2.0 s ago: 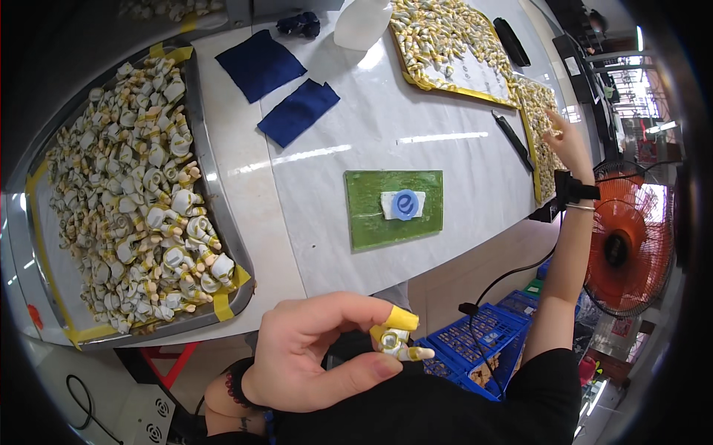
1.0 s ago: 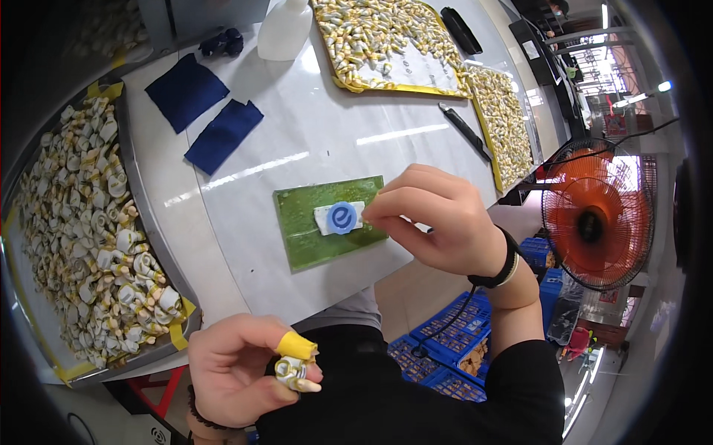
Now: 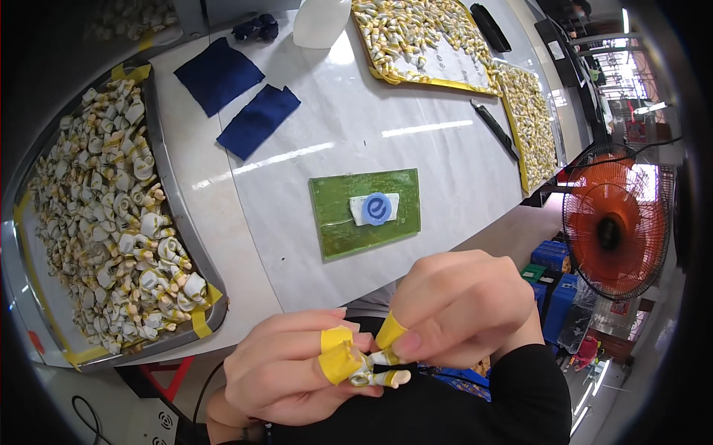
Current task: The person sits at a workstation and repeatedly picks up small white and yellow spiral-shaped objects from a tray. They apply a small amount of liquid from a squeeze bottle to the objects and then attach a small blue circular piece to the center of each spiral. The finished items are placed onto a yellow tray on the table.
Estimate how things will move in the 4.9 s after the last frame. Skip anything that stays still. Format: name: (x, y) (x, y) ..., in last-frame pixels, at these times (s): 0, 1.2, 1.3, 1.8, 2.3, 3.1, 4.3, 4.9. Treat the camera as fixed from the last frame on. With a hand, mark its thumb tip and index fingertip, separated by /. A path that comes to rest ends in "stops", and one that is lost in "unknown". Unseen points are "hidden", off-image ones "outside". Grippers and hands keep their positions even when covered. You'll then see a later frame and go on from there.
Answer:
white and yellow figurine torso: (361, 374) (380, 384) (378, 383) (384, 383) (374, 357) (381, 370) (165, 332) hidden
small white and yellow figurine arm: (382, 358) (397, 370) (396, 370) (401, 369) (390, 374) (394, 388) hidden hidden
left hand: (384, 387)/(345, 353) (390, 372)/(373, 360) (388, 368)/(371, 355) (390, 369)/(371, 353) (380, 365)/(362, 336) (389, 382)/(369, 353) (167, 340)/(157, 314) (102, 48)/(99, 27)
right hand: (398, 342)/(394, 343) (398, 362)/(423, 356) (395, 358)/(418, 352) (394, 357)/(414, 353) (395, 372)/(403, 345) (407, 373)/(407, 363) (413, 354)/(404, 324) (447, 298)/(456, 288)

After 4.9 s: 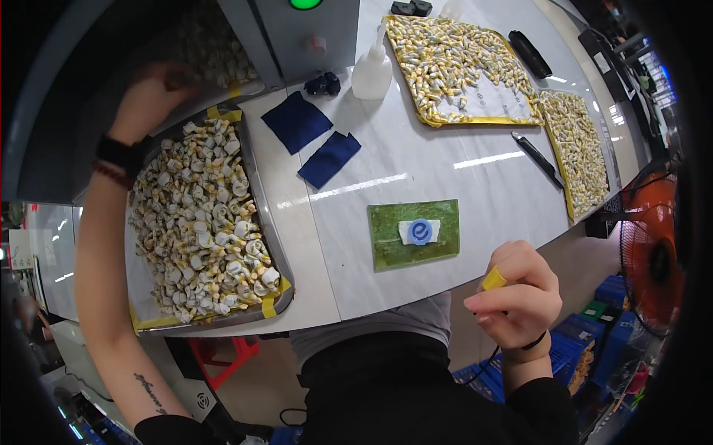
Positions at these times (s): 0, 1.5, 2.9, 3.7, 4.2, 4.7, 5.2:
white and yellow figurine torso: hidden (339, 345) (385, 348) (385, 339) (370, 339) (364, 337) (352, 340)
small white and yellow figurine arm: hidden (438, 221) hidden (395, 342) (385, 352) (379, 348) (369, 354)
small white and yellow figurine arm: hidden hidden hidden hidden (586, 150) (534, 161) (427, 238)
left hand: (191, 88)/(184, 69) (322, 371)/(355, 328) (367, 330)/(397, 341) (401, 354)/(387, 319) (386, 359)/(377, 319) (376, 366)/(373, 316) (365, 366)/(355, 320)
right hand: (470, 311)/(472, 300) (456, 215)/(452, 210) (401, 322)/(390, 318) (419, 340)/(414, 334) (577, 149)/(577, 141) (543, 166)/(540, 159) (444, 241)/(436, 235)

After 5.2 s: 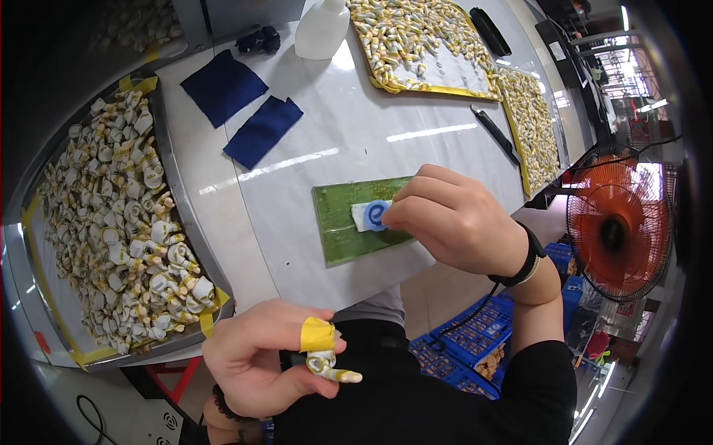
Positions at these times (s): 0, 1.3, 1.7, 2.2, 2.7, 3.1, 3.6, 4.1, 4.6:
white and yellow figurine torso: (321, 363) (358, 370) (353, 358) (336, 343) (355, 347) (345, 361) hidden hidden hidden
small white and yellow figurine arm: (346, 376) (383, 375) (378, 363) (329, 357) (358, 350) hidden hidden hidden hidden
small white and yellow figurine arm: (384, 221) (369, 357) (364, 344) (349, 361) (373, 365) (356, 372) hidden hidden hidden
left hand: (345, 390)/(319, 337) (377, 375)/(346, 357) (377, 368)/(346, 345) (351, 366)/(328, 314) (358, 361)/(347, 338) (328, 367)/(315, 347) (91, 95)/(98, 58) (111, 55)/(103, 30) outside/(390, 409)
right hand: (405, 224)/(396, 217) (372, 355)/(398, 350) (382, 342)/(381, 336) (381, 343)/(379, 332) (370, 367)/(372, 347) (374, 362)/(369, 348) (439, 298)/(454, 281) (526, 193)/(532, 185) (430, 48)/(433, 40)

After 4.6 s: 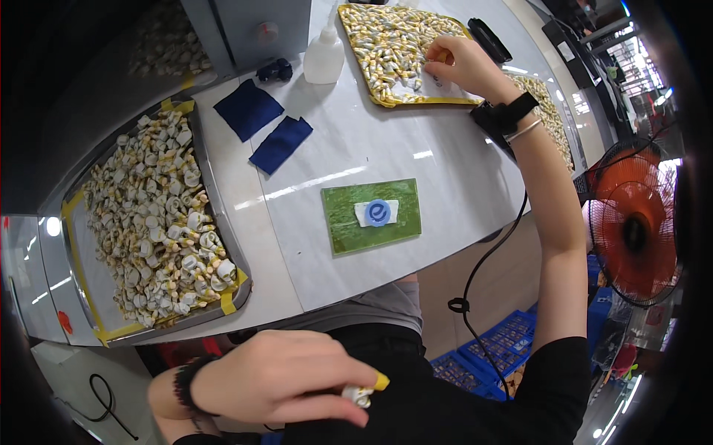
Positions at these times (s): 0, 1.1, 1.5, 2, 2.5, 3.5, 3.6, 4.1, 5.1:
white and yellow figurine torso: (358, 395) (319, 310) (319, 373) (288, 380) (300, 333) (298, 307) (296, 304) (332, 311) (336, 323)
small white and yellow figurine arm: hidden (255, 246) (255, 246) (332, 234) (418, 218) (383, 217) (374, 227) (316, 286) (323, 319)
left hand: (360, 421)/(375, 383) (326, 329)/(320, 295) (328, 395)/(323, 361) (293, 411)/(302, 365) (292, 362)/(311, 315) (267, 314)/(314, 294) (264, 308)/(311, 294) (302, 296)/(336, 312) (344, 351)/(340, 306)
right hand: (430, 64)/(432, 57) (408, 180)/(393, 163) (313, 297)/(286, 263) (281, 281)/(275, 265) (426, 225)/(422, 207) (414, 220)/(401, 212) (415, 225)/(399, 216) (354, 289)/(347, 286) (365, 322)/(351, 317)

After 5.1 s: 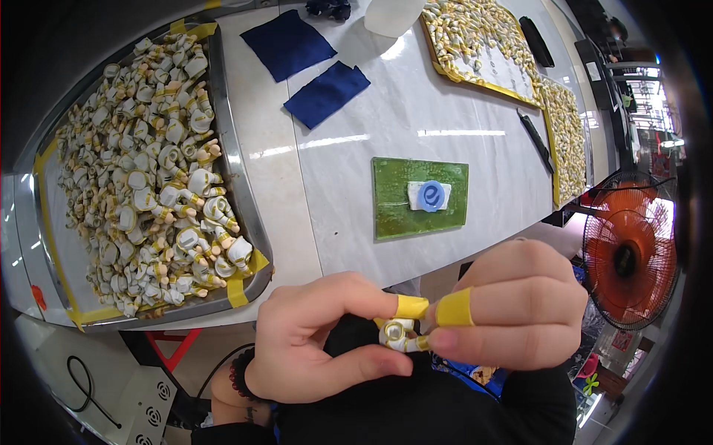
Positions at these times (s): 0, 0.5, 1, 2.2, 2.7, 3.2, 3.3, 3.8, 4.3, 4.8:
white and yellow figurine torso: (396, 333) (367, 352) (350, 364) (321, 359) (353, 358) (359, 337) (371, 335) (388, 336) (389, 348) (401, 359)
small white and yellow figurine arm: (418, 344) (406, 359) (375, 386) (344, 381) (384, 379) (394, 353) (404, 348) (423, 342) (423, 357) (429, 367)
small white and yellow figurine arm: hidden hidden hidden hidden (450, 207) (441, 206) (439, 206) (417, 323) (430, 332) (421, 348)
left hand: (405, 365)/(402, 312) (391, 380)/(375, 334) (360, 398)/(354, 337) (337, 396)/(333, 333) (367, 394)/(345, 325) (389, 378)/(343, 311) (398, 376)/(353, 312) (406, 347)/(386, 320) (409, 363)/(395, 330) (410, 367)/(395, 346)
right hand: (442, 335)/(438, 334) (519, 302)/(524, 293) (557, 128)/(559, 123) (573, 127)/(574, 125) (475, 212)/(467, 198) (460, 214)/(449, 200) (462, 223)/(457, 210) (430, 312)/(439, 308) (434, 324)/(453, 320) (433, 347)/(441, 336)

